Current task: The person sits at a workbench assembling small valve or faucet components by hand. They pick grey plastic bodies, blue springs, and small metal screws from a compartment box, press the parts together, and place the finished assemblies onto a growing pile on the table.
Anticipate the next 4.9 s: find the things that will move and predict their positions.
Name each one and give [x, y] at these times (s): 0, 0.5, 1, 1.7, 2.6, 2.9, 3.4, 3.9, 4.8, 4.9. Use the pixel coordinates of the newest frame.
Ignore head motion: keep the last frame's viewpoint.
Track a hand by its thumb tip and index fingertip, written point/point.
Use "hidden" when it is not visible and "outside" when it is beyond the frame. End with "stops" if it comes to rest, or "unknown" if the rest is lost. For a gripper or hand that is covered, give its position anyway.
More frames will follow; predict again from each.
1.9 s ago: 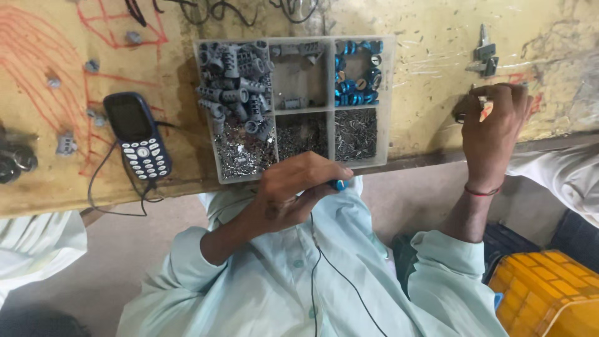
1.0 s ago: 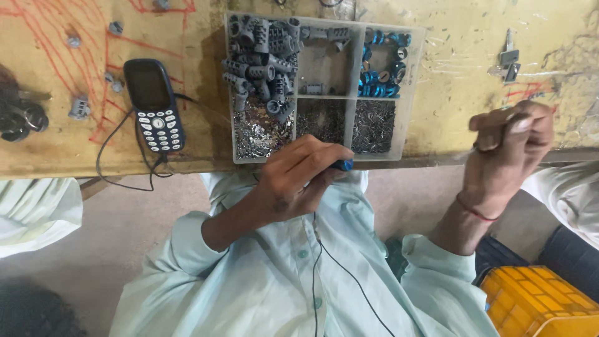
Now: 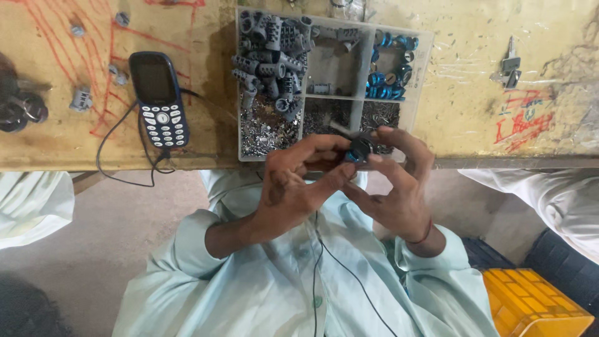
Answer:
black-headed keys on a ring: [358, 143] [348, 127] [356, 138] [356, 192] [459, 108] stops
grey lock cylinder with blue cap: [353, 157] [346, 153] [352, 154] [353, 177] [470, 90] stops
left hand: [348, 172]/[346, 147] [344, 168]/[333, 148] [343, 168]/[336, 146] [339, 183]/[356, 163] [284, 149]/[276, 148] [281, 154]/[275, 147] [307, 158]/[304, 150] [297, 153]/[300, 142] [337, 173]/[340, 159] [341, 177]/[339, 165]
right hand: [347, 177]/[373, 149] [355, 168]/[357, 145] [340, 158]/[366, 147] [365, 188]/[350, 156] [336, 149]/[334, 138] [341, 136]/[341, 129] [355, 144]/[350, 145] [363, 146]/[360, 146] [352, 166]/[361, 162] [352, 171]/[362, 157]

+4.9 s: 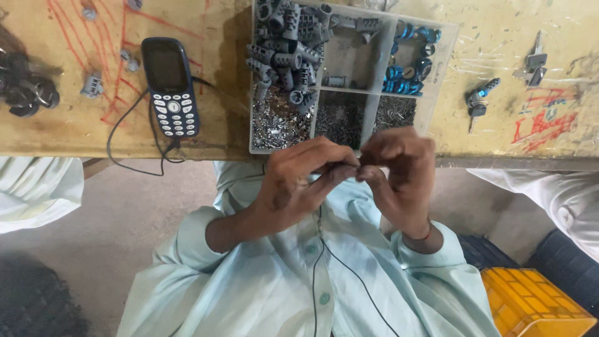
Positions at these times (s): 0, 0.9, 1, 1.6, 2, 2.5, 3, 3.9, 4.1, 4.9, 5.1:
grey slotted cylinder body: [368, 24] [368, 24] [368, 24] [368, 24] [368, 24] [368, 24] [366, 78] [364, 159] [358, 159] stops
blue metal cap: hidden hidden hidden hidden hidden hidden hidden hidden hidden [425, 39] [440, 58]
left hand: [351, 171]/[351, 159] [339, 158]/[340, 152] [345, 166]/[347, 155] [356, 172]/[362, 166] [357, 189]/[361, 176] [353, 181]/[361, 173] [337, 160]/[341, 157] [353, 168]/[345, 164] [350, 164]/[339, 161] [351, 169]/[352, 158] [353, 166]/[354, 157]
right hand: [363, 166]/[374, 153] [406, 130]/[408, 123] [408, 131]/[410, 128] [366, 178]/[372, 175] [367, 185]/[371, 182] [360, 175]/[370, 173] [384, 77]/[379, 69] [375, 155]/[369, 146] [371, 157]/[363, 147] [431, 35]/[440, 40] [446, 66]/[455, 51]

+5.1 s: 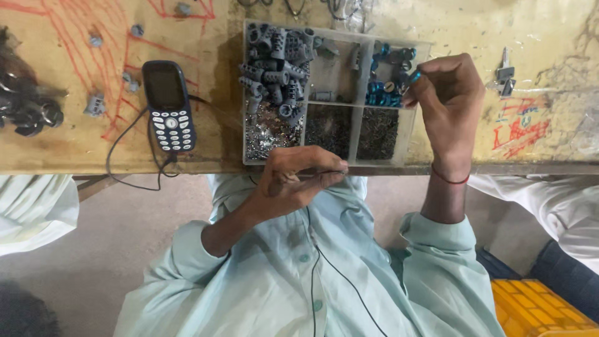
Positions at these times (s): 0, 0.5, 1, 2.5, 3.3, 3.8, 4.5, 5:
black-headed keys on a ring: [452, 115] [452, 115] [452, 115] [375, 152] [372, 206] hidden hidden hidden
grey lock cylinder with blue cap: [463, 99] [463, 99] [463, 99] [337, 140] [344, 164] hidden hidden hidden
blue metal cap: [415, 76] [403, 82] [355, 166] [347, 166] hidden hidden hidden hidden
left hand: [340, 177]/[341, 168] [340, 178]/[343, 170] [328, 184]/[344, 169] [336, 170]/[344, 152] [339, 204]/[336, 199] [281, 148]/[278, 142] [314, 155]/[318, 145] [330, 163]/[336, 150]
right hand: [421, 83]/[427, 70] [402, 98]/[415, 76] [373, 169]/[364, 160] [368, 163]/[400, 156] [351, 238]/[334, 185] [329, 140]/[334, 129] [338, 161]/[340, 155] [344, 163]/[346, 159]

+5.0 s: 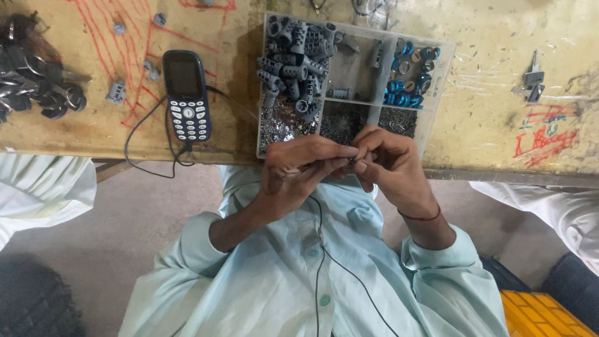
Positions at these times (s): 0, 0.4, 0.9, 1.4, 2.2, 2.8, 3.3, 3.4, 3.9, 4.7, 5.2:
black-headed key pair: [533, 81] [533, 81] [533, 81] [533, 81] [533, 81] [533, 81] [533, 81] [533, 81] [533, 81] [533, 81] [399, 169]
grey slotted cylinder body: [348, 46] [348, 46] [348, 46] [348, 46] [348, 46] [367, 153] [355, 158] [367, 158] [357, 159] [352, 175] [364, 166]
blue metal cap: hidden hidden hidden hidden hidden hidden hidden hidden [422, 83] [359, 179] [371, 168]
left hand: [343, 163]/[350, 150] [343, 164]/[344, 154] [356, 157]/[358, 148] [376, 143]/[386, 136] [341, 169]/[343, 168] [351, 157]/[350, 154] [350, 160]/[345, 155] [358, 179]/[354, 152] [353, 168]/[356, 156] [350, 180]/[359, 165] [353, 171]/[370, 153]
right hand: [357, 164]/[359, 160] [355, 165]/[364, 150] [403, 137]/[405, 132] [385, 146]/[391, 149] [368, 144]/[376, 125] [382, 155]/[368, 140] [370, 160]/[359, 146] [364, 160]/[368, 140] [419, 93]/[420, 80] [419, 146]/[423, 146] [409, 156]/[403, 150]

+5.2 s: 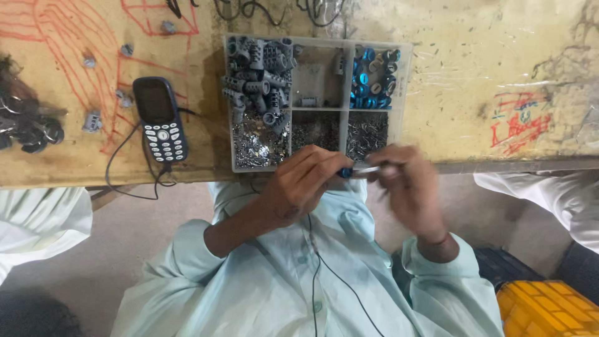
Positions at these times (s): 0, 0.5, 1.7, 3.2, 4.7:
black-headed key pair: [376, 171] hidden [420, 121] stops
grey slotted cylinder body: [339, 172] [336, 176] [433, 97] stops
blue metal cap: [345, 173] [338, 179] [427, 105] stops
left hand: [331, 178]/[342, 159] [324, 189]/[332, 167] [266, 159]/[257, 153] [316, 176]/[318, 162] [330, 192]/[334, 183]
right hand: [385, 158]/[378, 153] [353, 181]/[344, 149] [319, 151]/[324, 141] [335, 174]/[343, 161] [338, 190]/[344, 179]

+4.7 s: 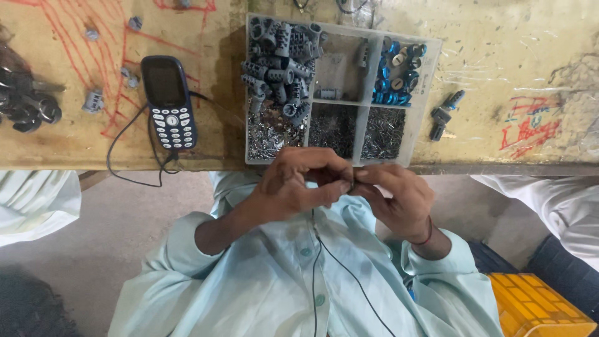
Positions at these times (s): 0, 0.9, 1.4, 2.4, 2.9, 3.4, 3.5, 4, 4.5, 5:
grey slotted cylinder body: [328, 94] [328, 94] [354, 85] [364, 86] [360, 152] [344, 168] [344, 170] [345, 168] [347, 169] [347, 151]
left hand: [343, 189]/[348, 180] [334, 185]/[338, 181] [338, 183]/[342, 179] [337, 180]/[338, 172] [331, 170]/[335, 167] [339, 176]/[334, 172] [339, 181]/[331, 178] [340, 174]/[330, 174] [342, 180]/[330, 179] [342, 155]/[339, 148]
right hand: [350, 186]/[359, 176] [355, 96]/[357, 87] [347, 88]/[346, 76] [365, 98]/[374, 81] [359, 156]/[363, 129] [364, 169]/[348, 160] [361, 173]/[345, 167] [358, 165]/[350, 157] [355, 164]/[351, 156] [362, 157]/[351, 145]

